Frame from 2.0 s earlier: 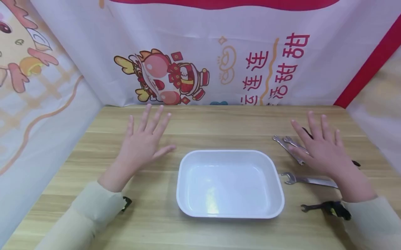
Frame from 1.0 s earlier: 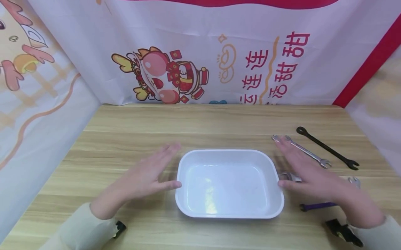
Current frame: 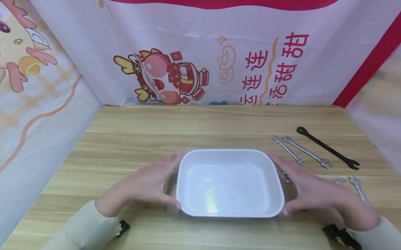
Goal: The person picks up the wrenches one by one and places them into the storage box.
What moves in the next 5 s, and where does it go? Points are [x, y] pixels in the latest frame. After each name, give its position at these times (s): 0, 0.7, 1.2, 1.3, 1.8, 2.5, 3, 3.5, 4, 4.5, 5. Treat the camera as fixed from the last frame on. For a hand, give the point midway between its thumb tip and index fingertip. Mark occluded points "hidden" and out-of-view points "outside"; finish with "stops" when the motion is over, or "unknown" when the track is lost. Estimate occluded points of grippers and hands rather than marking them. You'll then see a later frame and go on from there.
white plastic storage box: [229, 183] [226, 177] [225, 171] [225, 169] [225, 161] [223, 152] [222, 149] stops
left hand: [182, 176] [181, 171] [182, 166] [182, 165] [186, 157] [186, 148] [184, 143] [184, 142] [188, 142] [189, 145] [189, 146]
right hand: [270, 182] [264, 175] [262, 168] [260, 167] [258, 161] [255, 150] [254, 147] stops

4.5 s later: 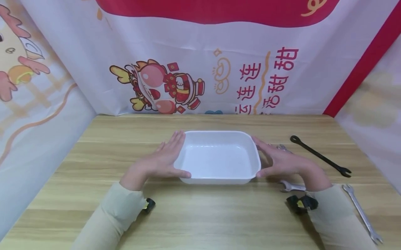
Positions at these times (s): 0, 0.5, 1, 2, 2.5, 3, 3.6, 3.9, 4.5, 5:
right hand: [249, 154] [249, 154] [261, 154] [300, 181] [305, 195] [307, 204] [306, 208] [304, 209] [305, 210] [301, 201]

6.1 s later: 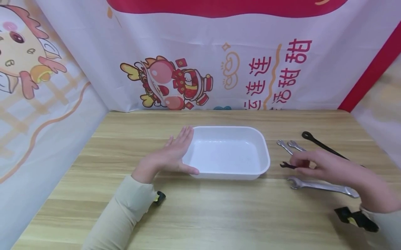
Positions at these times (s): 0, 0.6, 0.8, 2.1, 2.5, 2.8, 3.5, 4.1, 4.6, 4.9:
small purple wrench: [308, 170] [295, 163] [290, 160] [247, 154] [238, 160] [235, 164] [234, 168] stops
right hand: [289, 171] [278, 166] [273, 163] [233, 157] [224, 163] [220, 167] [218, 172] stops

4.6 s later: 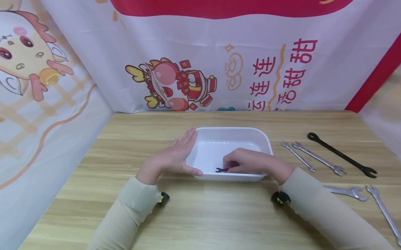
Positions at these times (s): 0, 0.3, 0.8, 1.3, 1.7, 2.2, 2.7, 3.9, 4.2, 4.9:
right hand: [221, 173] [222, 174] [222, 174] [224, 172] [229, 170] [237, 167] [248, 161] [293, 165] [304, 170] [312, 180]

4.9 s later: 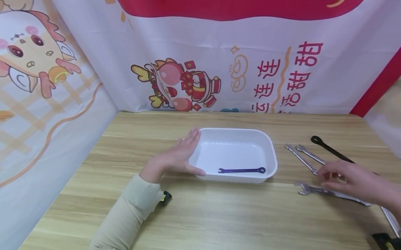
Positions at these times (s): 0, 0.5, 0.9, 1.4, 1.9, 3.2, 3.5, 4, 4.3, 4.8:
large silver open-end wrench: [333, 194] [333, 194] [333, 194] [333, 194] [333, 194] [332, 191] [331, 189] [329, 185] [332, 181] [332, 175]
right hand: [315, 183] [314, 188] [315, 190] [316, 192] [317, 193] [314, 189] [312, 189] [311, 185] [313, 181] [313, 175]

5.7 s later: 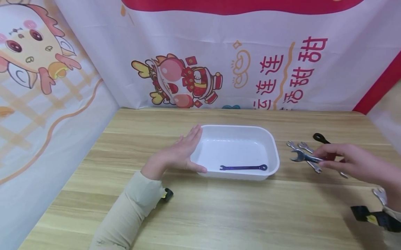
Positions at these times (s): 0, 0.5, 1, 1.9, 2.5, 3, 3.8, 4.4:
large silver open-end wrench: [330, 162] [320, 158] [308, 155] [291, 151] [274, 149] [260, 149] [245, 147] [239, 152]
right hand: [309, 163] [301, 159] [292, 156] [273, 152] [258, 149] [245, 150] [230, 148] [225, 154]

